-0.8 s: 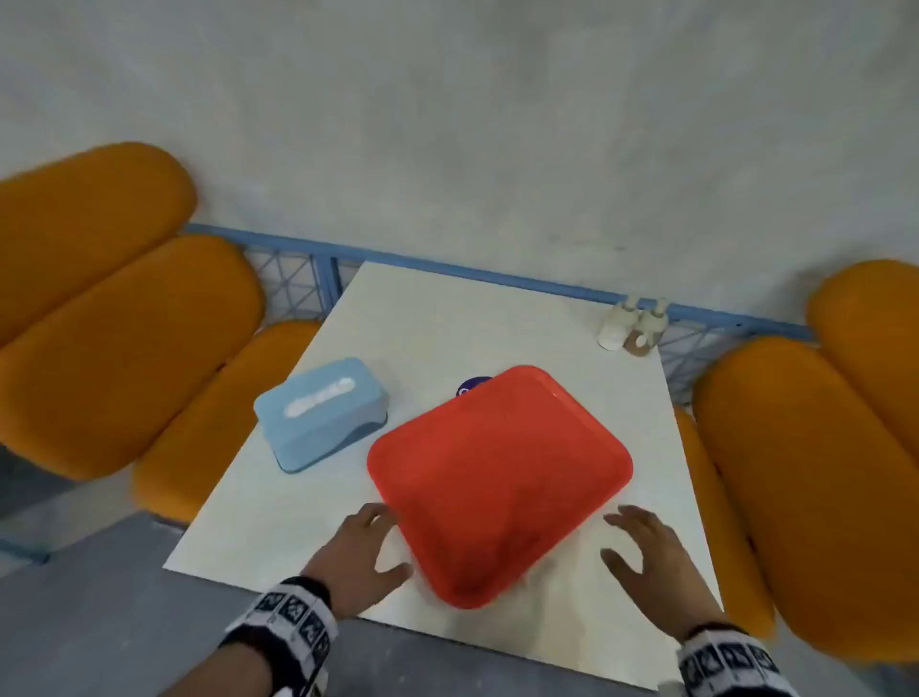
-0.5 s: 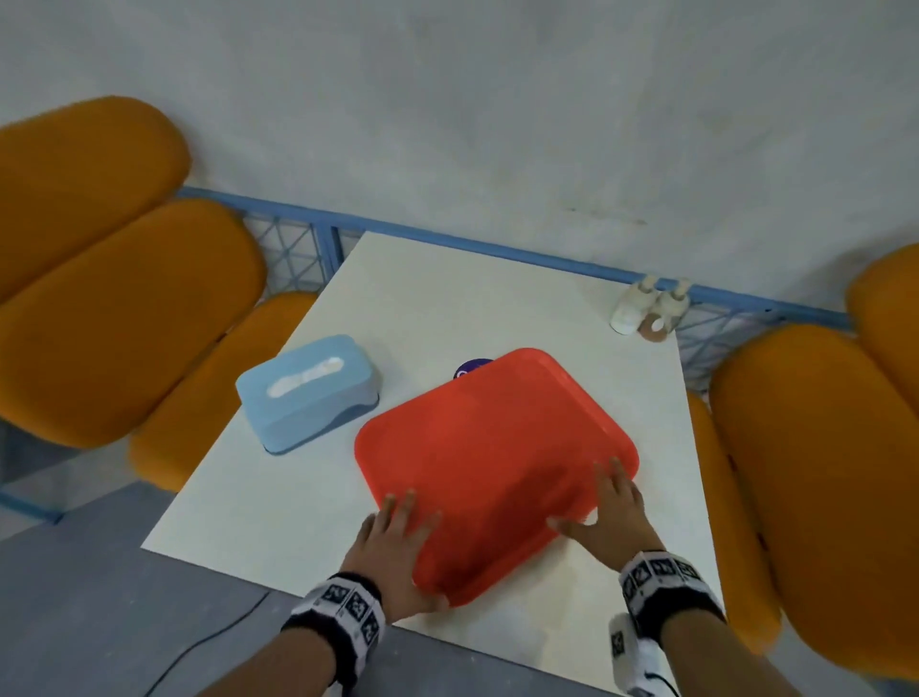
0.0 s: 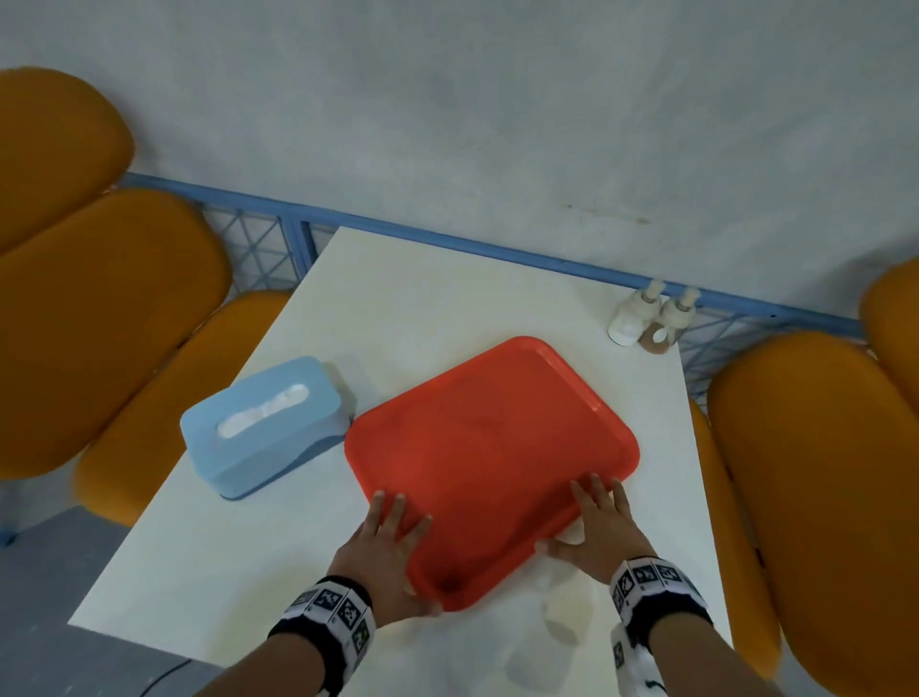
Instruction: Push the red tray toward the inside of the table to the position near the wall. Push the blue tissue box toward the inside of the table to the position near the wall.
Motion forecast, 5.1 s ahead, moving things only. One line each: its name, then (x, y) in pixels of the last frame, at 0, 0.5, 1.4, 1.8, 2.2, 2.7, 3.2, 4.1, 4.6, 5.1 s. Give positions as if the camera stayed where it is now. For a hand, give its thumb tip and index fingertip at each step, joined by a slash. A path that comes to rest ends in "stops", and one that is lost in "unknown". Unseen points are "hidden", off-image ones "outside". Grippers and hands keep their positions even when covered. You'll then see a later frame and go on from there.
red tray: (491, 463) (489, 367) (493, 330) (500, 319) (500, 324) (507, 313) (502, 314) (504, 313) stops
left hand: (443, 609)/(427, 511) (447, 466)/(438, 402) (403, 385)/(414, 370) (437, 369)/(431, 345) (435, 372)/(428, 355) (444, 355)/(435, 347) (438, 354)/(429, 346) (437, 351)/(428, 335) (285, 402)/(266, 373) (217, 487)/(188, 387)
right hand: (537, 540)/(578, 478) (528, 421)/(565, 387) (523, 393)/(545, 390) (544, 377)/(562, 363) (538, 391)/(553, 389) (544, 373)/(558, 377) (540, 367)/(553, 378) (541, 372)/(555, 374) (445, 443)/(445, 435) (286, 438)/(352, 377)

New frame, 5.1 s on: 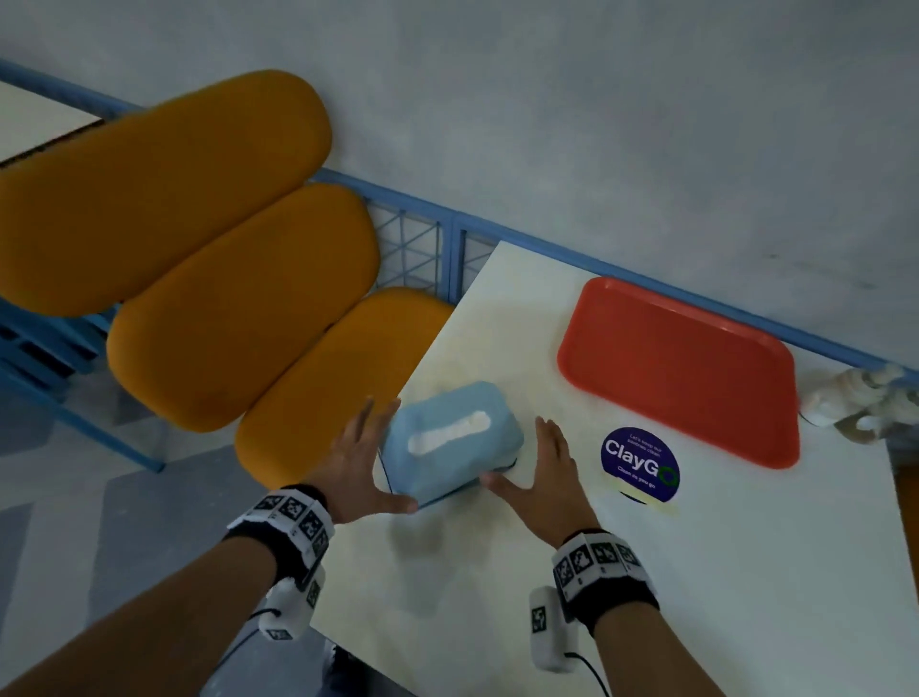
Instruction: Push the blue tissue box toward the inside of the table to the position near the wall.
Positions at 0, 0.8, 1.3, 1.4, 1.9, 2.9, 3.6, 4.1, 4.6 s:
blue tissue box: (451, 441) (487, 346) (519, 302) (518, 303) (525, 297) (535, 275) (545, 261) stops
left hand: (420, 511)/(395, 401) (455, 387)/(446, 304) (496, 324)/(488, 259) (497, 327)/(488, 261) (493, 303)/(496, 259) (501, 264)/(504, 242) (516, 262)/(504, 222) (516, 254)/(507, 227) (515, 253)/(505, 227)
right hand: (485, 474)/(542, 418) (479, 364)/(531, 324) (522, 305)/(557, 278) (527, 305)/(557, 272) (530, 288)/(576, 273) (555, 282)/(574, 260) (559, 269)/(588, 250) (562, 268)/(580, 248) (562, 268)/(580, 249)

